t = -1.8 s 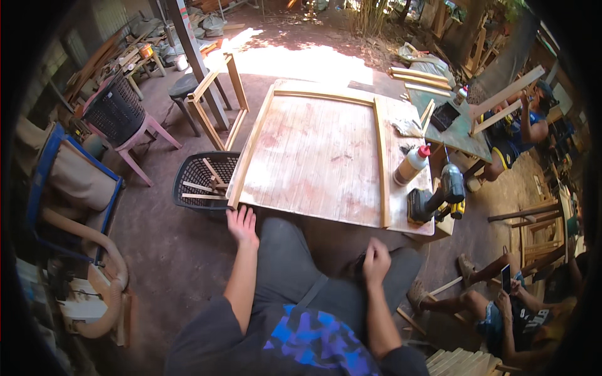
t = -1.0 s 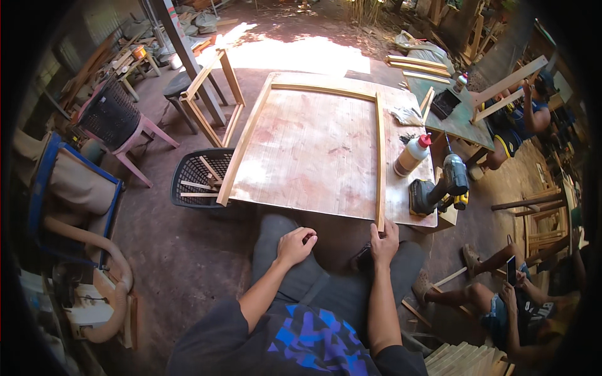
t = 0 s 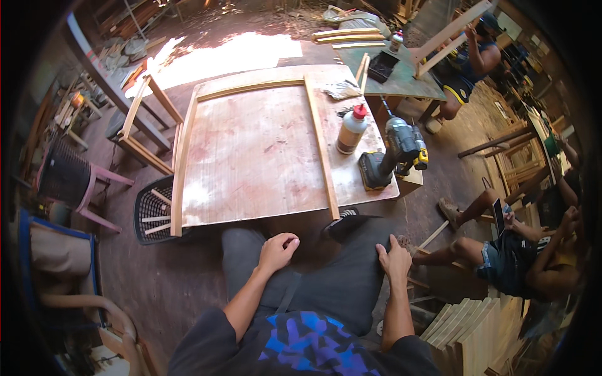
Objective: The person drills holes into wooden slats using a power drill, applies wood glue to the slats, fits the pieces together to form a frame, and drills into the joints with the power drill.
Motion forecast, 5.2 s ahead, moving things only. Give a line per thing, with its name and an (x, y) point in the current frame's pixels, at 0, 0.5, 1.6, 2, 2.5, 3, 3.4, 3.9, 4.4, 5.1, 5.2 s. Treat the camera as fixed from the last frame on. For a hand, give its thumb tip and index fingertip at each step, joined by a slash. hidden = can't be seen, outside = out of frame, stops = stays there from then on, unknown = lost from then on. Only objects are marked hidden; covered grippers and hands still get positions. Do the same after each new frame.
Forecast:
U-shaped wooden slat frame: (320, 143) (320, 143) (320, 143) (320, 143) (320, 143) (320, 143) (320, 143) (315, 157) (315, 167) (314, 173) (314, 175)
grey and yellow Lotus impact driver: (392, 152) (391, 149) (415, 212) (407, 253) (376, 269) (372, 277) (393, 271) (402, 262) (392, 258) (388, 257) (386, 257)
black screw: hidden hidden hidden (327, 110) (300, 191) (297, 211) (353, 198) (342, 230) (332, 234) (327, 240) (327, 242)
left hand: (297, 241)/(295, 239) (323, 181)/(323, 180) (344, 119)/(341, 120) (325, 118)/(326, 113) (304, 204)/(310, 192) (302, 221)/(306, 215) (323, 215)/(328, 212) (318, 222)/(324, 225) (313, 231)/(318, 234) (315, 240)/(319, 241) (315, 240)/(319, 241)
right hand: (380, 245)/(395, 235) (382, 167)/(393, 159) (394, 210)/(406, 200) (388, 257)/(399, 244) (361, 277)/(377, 257) (354, 284)/(367, 263) (397, 271)/(391, 247) (401, 261)/(388, 255) (391, 258)/(376, 253) (390, 256)/(376, 256) (390, 257)/(377, 258)

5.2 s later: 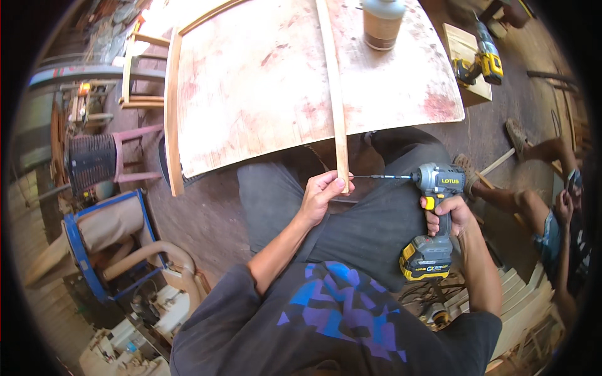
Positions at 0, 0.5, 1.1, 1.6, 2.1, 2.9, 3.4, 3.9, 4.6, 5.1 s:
U-shaped wooden slat frame: (334, 85) (339, 84) (341, 84) (347, 61) (328, 56) hidden (266, 79) (317, 68) (323, 72) (323, 72)
black screw: (360, 177) (371, 177) (374, 175) hidden hidden hidden hidden hidden hidden hidden
left hand: (340, 178)/(350, 175) (350, 180)/(358, 177) (353, 183)/(360, 177) (177, 195)/(189, 174) (141, 190)/(144, 180) (42, 239)/(65, 221) (228, 176)/(236, 178) (306, 197)/(306, 190) (352, 12)/(347, 3) (312, 13)/(313, 11)

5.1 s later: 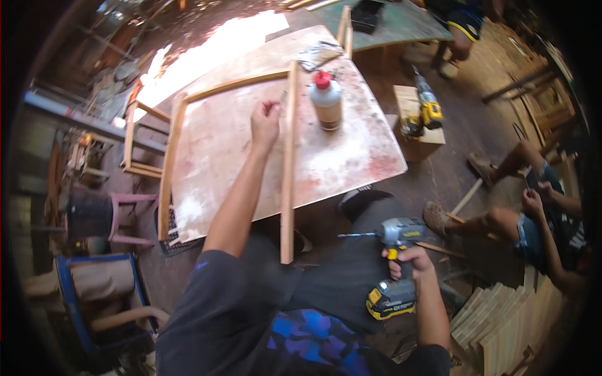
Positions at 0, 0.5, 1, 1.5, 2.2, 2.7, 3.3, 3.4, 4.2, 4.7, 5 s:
U-shaped wooden slat frame: (290, 155) (290, 155) (290, 155) (290, 155) (296, 173) (297, 177) (300, 174) (300, 173) (303, 162) (303, 158) (304, 155)
grey and yellow Lotus impact driver: (398, 260) (382, 277) (379, 292) (390, 284) (380, 275) (379, 273) (382, 270) stops
black screw: (280, 99) (295, 233) (303, 247) (311, 246) (311, 247) (312, 245) (317, 244) (320, 245) (330, 240) stops
left hand: (280, 106)/(282, 104) (283, 231)/(292, 235) (292, 244)/(301, 250) (300, 248)/(306, 239) (292, 249)/(303, 248) (295, 248)/(306, 247) (300, 249)/(310, 248) (302, 249)/(311, 248) (309, 248)/(317, 248) stops
right hand: (404, 258)/(385, 254) (379, 284)/(371, 261) (374, 300)/(367, 275) (395, 286)/(377, 271) (383, 271)/(366, 267) (382, 269)/(366, 266) (384, 267)/(370, 264) stops

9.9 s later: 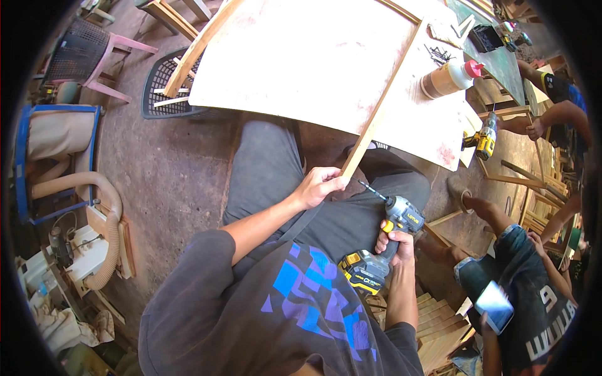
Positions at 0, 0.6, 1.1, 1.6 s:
U-shaped wooden slat frame: (387, 94) (373, 86) (380, 76) (374, 123)
grey and yellow Lotus impact driver: (391, 237) (400, 243) (484, 160) (473, 145)
black screw: (357, 180) (338, 175) hidden hidden
left hand: (347, 181)/(347, 183) (326, 173)/(332, 175) (346, 161)/(351, 164) (190, 104)/(192, 107)
right hand: (392, 234)/(384, 226) (404, 238)/(394, 221) (476, 147)/(485, 149) (463, 135)/(461, 140)

